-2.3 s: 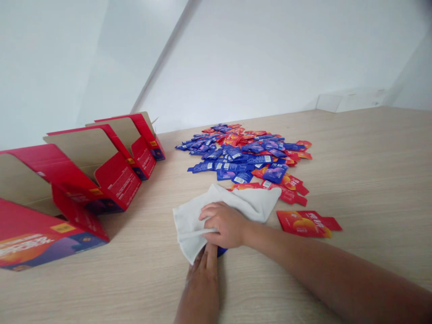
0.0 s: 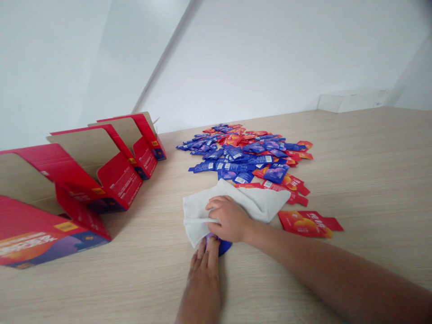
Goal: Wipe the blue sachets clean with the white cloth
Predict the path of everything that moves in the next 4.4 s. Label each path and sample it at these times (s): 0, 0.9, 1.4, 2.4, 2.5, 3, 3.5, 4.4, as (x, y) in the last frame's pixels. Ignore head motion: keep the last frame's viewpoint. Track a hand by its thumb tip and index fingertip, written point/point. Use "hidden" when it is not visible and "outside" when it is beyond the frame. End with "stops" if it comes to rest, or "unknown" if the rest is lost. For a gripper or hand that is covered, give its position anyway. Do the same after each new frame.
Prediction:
right hand: (207, 226)/(211, 225) (210, 219)/(213, 218) (206, 234)/(210, 231) (210, 218)/(213, 217) (209, 219)/(213, 218) (206, 228)/(209, 225) (207, 234)/(209, 230) (205, 234)/(208, 230)

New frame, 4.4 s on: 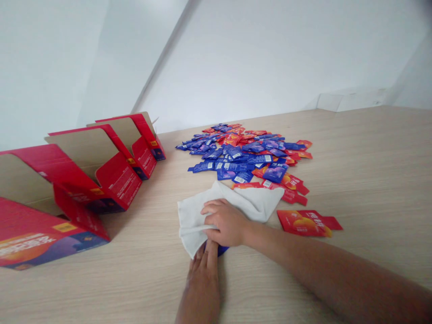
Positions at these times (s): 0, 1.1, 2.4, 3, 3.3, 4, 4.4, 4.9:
white cloth: (221, 207) (230, 199) (226, 203) (219, 209) (229, 201) (225, 204) (221, 208) (230, 200)
right hand: (205, 234)/(207, 230) (209, 220)/(211, 220) (207, 225)/(209, 224) (205, 237)/(207, 234) (209, 221)/(211, 221) (206, 226)/(209, 224) (204, 236)/(208, 233) (208, 220)/(212, 220)

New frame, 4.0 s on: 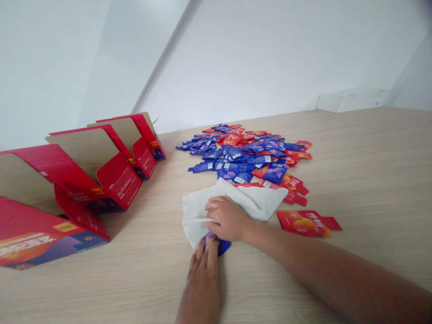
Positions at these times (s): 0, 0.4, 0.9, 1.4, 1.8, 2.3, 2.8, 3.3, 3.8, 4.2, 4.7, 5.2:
white cloth: (225, 203) (221, 207) (230, 200) (222, 206) (227, 204) (228, 201) (219, 209) (224, 204) (230, 199) (218, 210) (229, 201) (223, 204)
right hand: (206, 225)/(209, 224) (204, 236)/(208, 233) (208, 220)/(212, 220) (204, 230)/(208, 228) (206, 226)/(209, 225) (206, 220)/(209, 220) (201, 237)/(207, 233) (204, 227)/(208, 227) (205, 216)/(209, 218) (201, 237)/(207, 235) (205, 219)/(210, 220) (202, 225)/(208, 224)

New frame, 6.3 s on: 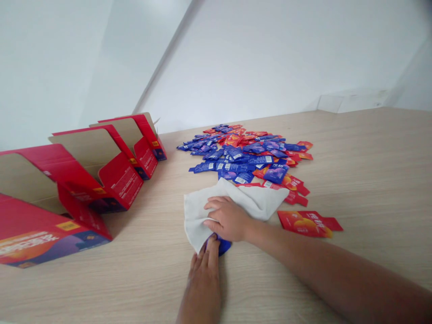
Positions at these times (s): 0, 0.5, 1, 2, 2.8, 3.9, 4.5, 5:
white cloth: (226, 203) (230, 200) (218, 209) (222, 206) (221, 207) (230, 200) (225, 203) (218, 208)
right hand: (205, 225)/(210, 225) (205, 218)/(209, 218) (202, 236)/(208, 234) (203, 227)/(208, 227) (202, 231)/(207, 229) (206, 218)/(210, 219) (204, 223)/(209, 223) (203, 234)/(207, 233)

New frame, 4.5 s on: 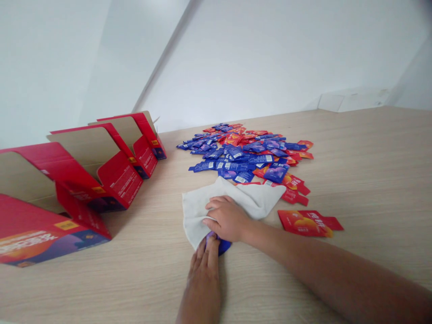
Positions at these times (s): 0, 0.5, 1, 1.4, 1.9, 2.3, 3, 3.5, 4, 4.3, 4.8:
white cloth: (225, 202) (218, 208) (229, 201) (216, 209) (225, 203) (222, 203) (221, 204) (218, 207) (228, 201) (215, 208) (226, 202)
right hand: (203, 223)/(208, 223) (203, 233)/(207, 232) (206, 218)/(210, 219) (202, 236)/(207, 233) (205, 223)/(209, 223) (204, 223)/(209, 223) (204, 223)/(208, 224) (203, 233)/(208, 231) (206, 220)/(210, 221) (202, 235)/(207, 233) (206, 222)/(209, 222)

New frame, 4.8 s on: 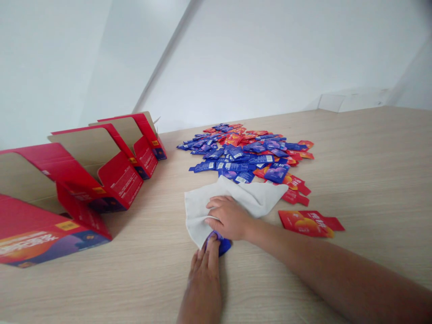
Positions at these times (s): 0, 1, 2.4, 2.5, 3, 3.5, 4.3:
white cloth: (226, 202) (218, 208) (224, 203) (217, 207) (229, 199) (216, 207) (223, 202)
right hand: (206, 222)/(210, 223) (203, 232)/(208, 231) (206, 224)/(209, 224) (204, 232)/(208, 231) (207, 216)/(211, 217) (203, 231)/(207, 230) (205, 222)/(208, 223)

